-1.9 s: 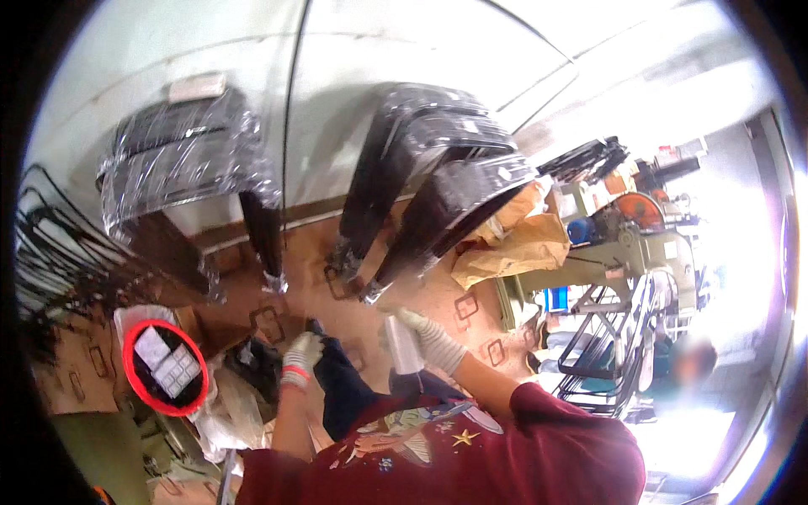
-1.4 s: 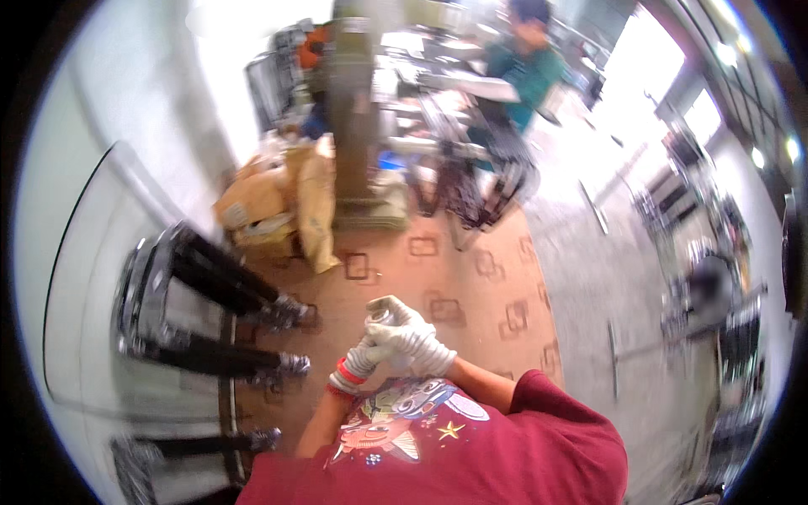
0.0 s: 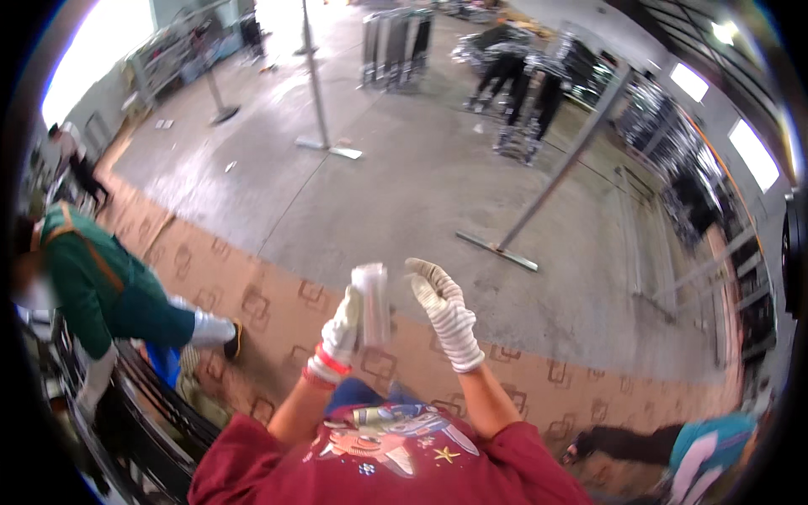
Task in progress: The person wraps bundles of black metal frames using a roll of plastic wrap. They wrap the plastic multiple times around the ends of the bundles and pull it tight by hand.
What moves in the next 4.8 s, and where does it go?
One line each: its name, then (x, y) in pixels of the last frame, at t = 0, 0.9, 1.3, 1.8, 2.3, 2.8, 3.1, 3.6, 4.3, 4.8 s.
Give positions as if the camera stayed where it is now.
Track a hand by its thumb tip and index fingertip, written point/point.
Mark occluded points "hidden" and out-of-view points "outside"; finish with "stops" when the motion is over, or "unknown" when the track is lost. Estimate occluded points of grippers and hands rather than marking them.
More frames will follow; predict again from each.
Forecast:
roll of plastic wrap: (370, 304) (292, 105) (250, 88) (189, 108) (151, 122) (120, 134) (102, 150) (80, 176) (58, 204) (52, 230)
left hand: (351, 290)/(380, 289) (291, 120)/(281, 101) (248, 94)/(242, 89) (183, 111)/(182, 111) (150, 125)/(146, 127) (114, 140)/(115, 142) (104, 151)/(98, 154) (81, 179)/(78, 181) (57, 212)/(56, 211) (48, 241)/(49, 239)
right hand: (411, 282)/(410, 266) (303, 95)/(293, 107) (255, 84)/(250, 90) (193, 107)/(188, 111) (154, 120)/(150, 127) (121, 128)/(118, 140) (103, 145)/(101, 156) (81, 173)/(80, 180) (57, 198)/(57, 209) (50, 225)/(51, 235)

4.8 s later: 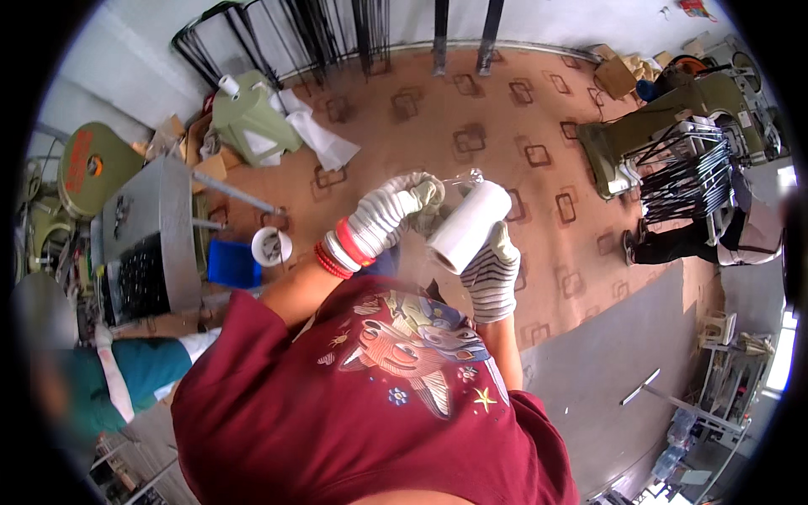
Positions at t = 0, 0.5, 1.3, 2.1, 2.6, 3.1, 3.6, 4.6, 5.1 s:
roll of plastic wrap: (468, 227) (453, 61) outside outside outside outside outside outside outside
left hand: (424, 186)/(438, 187) (422, 60)/(443, 38) outside outside outside outside outside outside outside
right hand: (500, 226)/(471, 201) (481, 52)/(454, 51) outside outside outside outside outside outside outside

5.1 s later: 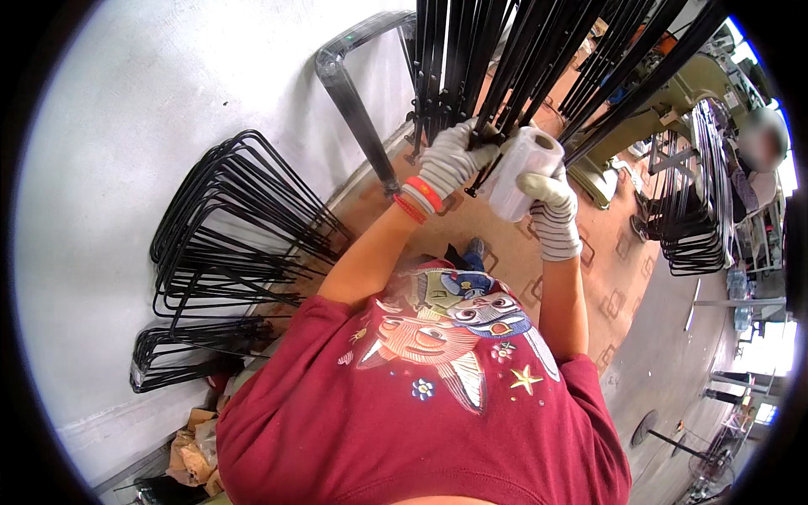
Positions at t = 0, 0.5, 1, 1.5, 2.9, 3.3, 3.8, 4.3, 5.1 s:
roll of plastic wrap: (523, 173) (549, 178) (550, 195) (536, 192) (451, 170) (452, 173) (455, 168) (440, 167) (447, 186)
bundle of black metal frames: (499, 57) (499, 55) (505, 68) (501, 65) (512, 40) (508, 37) (508, 24) (497, 28) (512, 34)
left hand: (500, 146)/(499, 136) (499, 165)/(495, 150) (507, 170)/(505, 150) (486, 178)/(480, 157) (438, 119)/(442, 98) (437, 126)/(445, 109) (435, 113)/(429, 100) (419, 121)/(413, 105) (429, 147)/(417, 127)
right hand: (527, 177)/(522, 133) (557, 185)/(546, 134) (562, 206)/(543, 147) (541, 213)/(539, 137) (465, 180)/(461, 129) (471, 180)/(467, 122) (478, 185)/(463, 120) (459, 187)/(455, 132) (467, 204)/(463, 169)

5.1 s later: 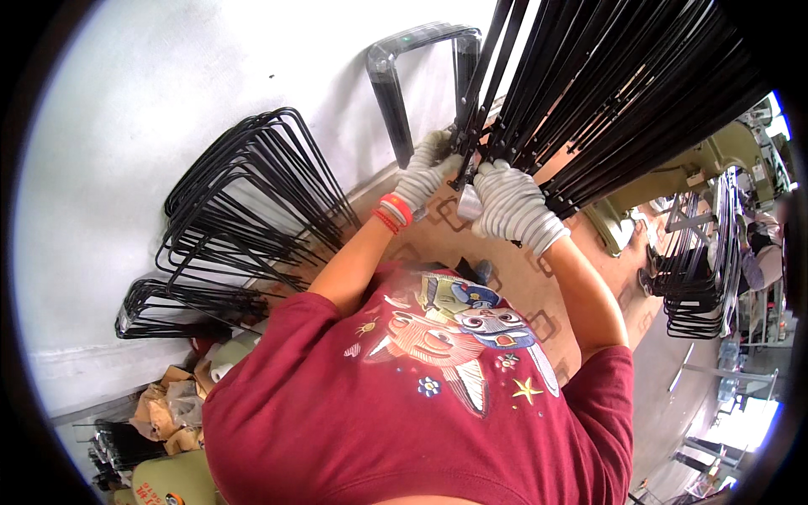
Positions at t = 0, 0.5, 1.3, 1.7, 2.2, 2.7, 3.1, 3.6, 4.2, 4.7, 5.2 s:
roll of plastic wrap: (470, 203) (475, 215) (541, 218) (540, 221) (573, 243) (597, 265) (590, 262) (578, 242) (541, 218) (538, 222) (590, 254)
bundle of black metal frames: (562, 69) (567, 66) (596, 63) (612, 71) (624, 100) (634, 127) (630, 121) (625, 114) (601, 73) (574, 65) (552, 104)
left hand: (460, 162)/(451, 140) (474, 149)/(470, 121) (512, 177)/(504, 139) (516, 199)/(513, 162) (519, 225)/(526, 189) (506, 220)/(518, 205) (510, 219)/(521, 203) (495, 193)/(493, 166) (495, 151)/(481, 112) (432, 144)/(426, 117) (424, 51)/(453, 45)
right hand: (486, 225)/(488, 191) (493, 235)/(496, 207) (530, 244)/(534, 193) (527, 245)/(536, 195) (578, 272)/(563, 213) (604, 219)/(583, 211) (605, 217)/(587, 203) (588, 276)/(567, 211) (543, 251)/(527, 201) (531, 263)/(525, 203) (576, 271)/(579, 217)

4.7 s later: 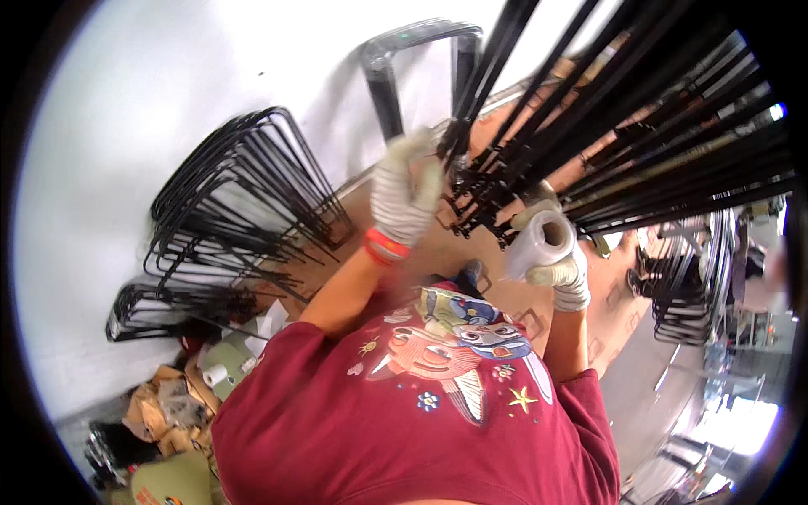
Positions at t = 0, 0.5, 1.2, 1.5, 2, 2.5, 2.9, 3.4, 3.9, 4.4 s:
roll of plastic wrap: (538, 245) (587, 280) (541, 241) (565, 258) (576, 250) (556, 266) (563, 289) (518, 263) (499, 239) (503, 246)
bundle of black metal frames: (587, 88) (546, 119) (551, 117) (554, 122) (579, 89) (578, 110) (566, 127) (534, 118) (538, 119) (537, 130)
left hand: (433, 160)/(428, 132) (431, 62)/(460, 55) (484, 111)/(515, 123) (479, 101)/(509, 120) (469, 101)/(476, 108) (481, 111)/(489, 117) (482, 119)/(489, 124) (452, 163)/(443, 153) (483, 183)/(467, 172) (490, 197)/(480, 190)
right hand: (530, 287)/(525, 224) (573, 298)/(578, 241) (529, 273)/(530, 215) (571, 287)/(555, 229) (594, 276)/(577, 207) (575, 294)/(567, 224) (572, 315)/(571, 241) (512, 295)/(507, 216) (494, 259)/(489, 207) (489, 274)/(492, 220)

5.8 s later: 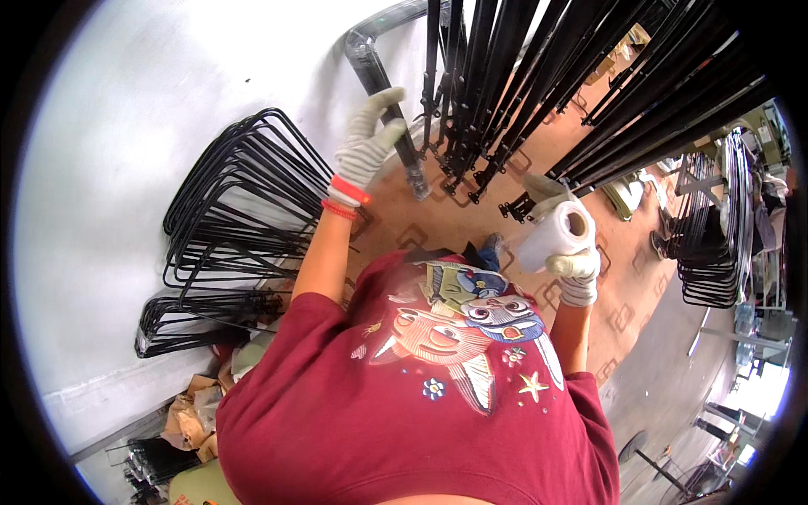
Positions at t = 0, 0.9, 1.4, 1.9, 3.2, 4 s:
roll of plastic wrap: (555, 236) (574, 229) (590, 244) (633, 212) (583, 39) (610, 68)
bundle of black metal frames: (518, 76) (530, 88) (527, 44) (527, 44) outside outside
left hand: (406, 123)/(402, 98) (426, 125)/(411, 95) (513, 206)/(527, 197) (588, 200)/(596, 178) (431, 84)/(421, 78) (466, 76)/(451, 70)
right hand: (555, 272)/(542, 201) (578, 252)/(578, 184) (590, 270)/(584, 207) (639, 230)/(626, 184) (601, 55)/(562, 29) (632, 86)/(601, 70)

